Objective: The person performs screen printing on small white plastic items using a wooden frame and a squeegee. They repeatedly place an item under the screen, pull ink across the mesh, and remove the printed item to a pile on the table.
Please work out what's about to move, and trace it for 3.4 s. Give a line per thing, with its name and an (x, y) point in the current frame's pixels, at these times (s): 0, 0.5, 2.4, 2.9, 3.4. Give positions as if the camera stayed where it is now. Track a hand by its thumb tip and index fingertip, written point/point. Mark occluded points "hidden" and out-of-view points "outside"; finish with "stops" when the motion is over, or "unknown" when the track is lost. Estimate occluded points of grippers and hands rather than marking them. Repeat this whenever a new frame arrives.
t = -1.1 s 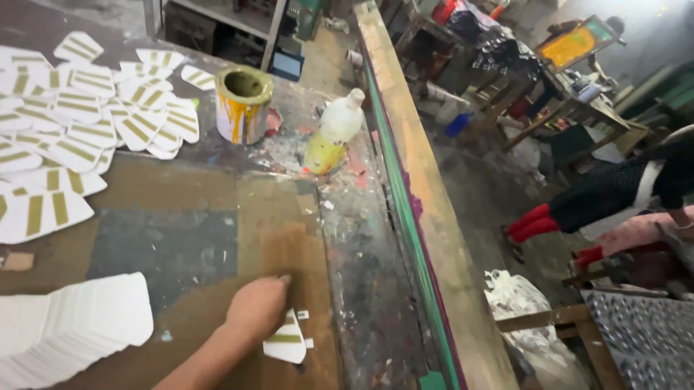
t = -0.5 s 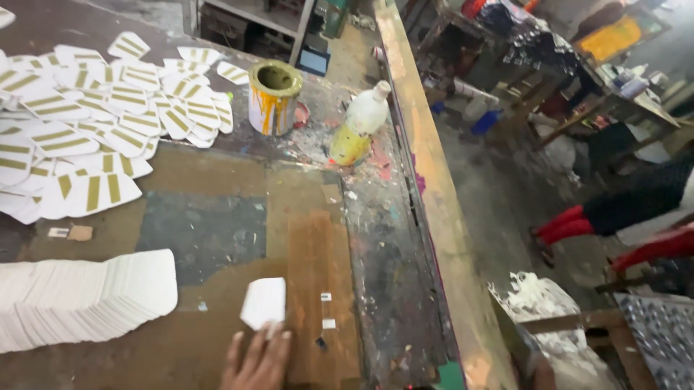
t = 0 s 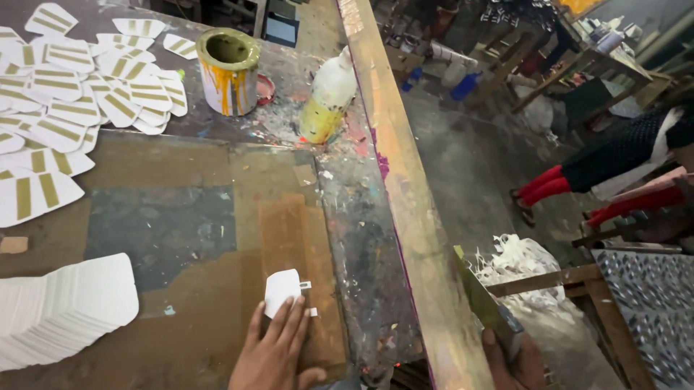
wooden screen printing frame: (410, 211) (282, 255) hidden hidden (348, 215)
squeegee: (488, 305) (329, 334) hidden hidden (432, 298)
small white plastic piece: (282, 292) hidden (40, 119) (29, 126) (29, 126)
small white plastic piece: (110, 289) (110, 289) (118, 279) (264, 280) (274, 294)
left hand: (324, 371)/(304, 307) (107, 353)/(122, 311) (186, 323)/(138, 295) (298, 335)/(282, 284) (268, 360)/(247, 291)
right hand: (489, 338)/(500, 322) (352, 363)/(345, 341) unknown

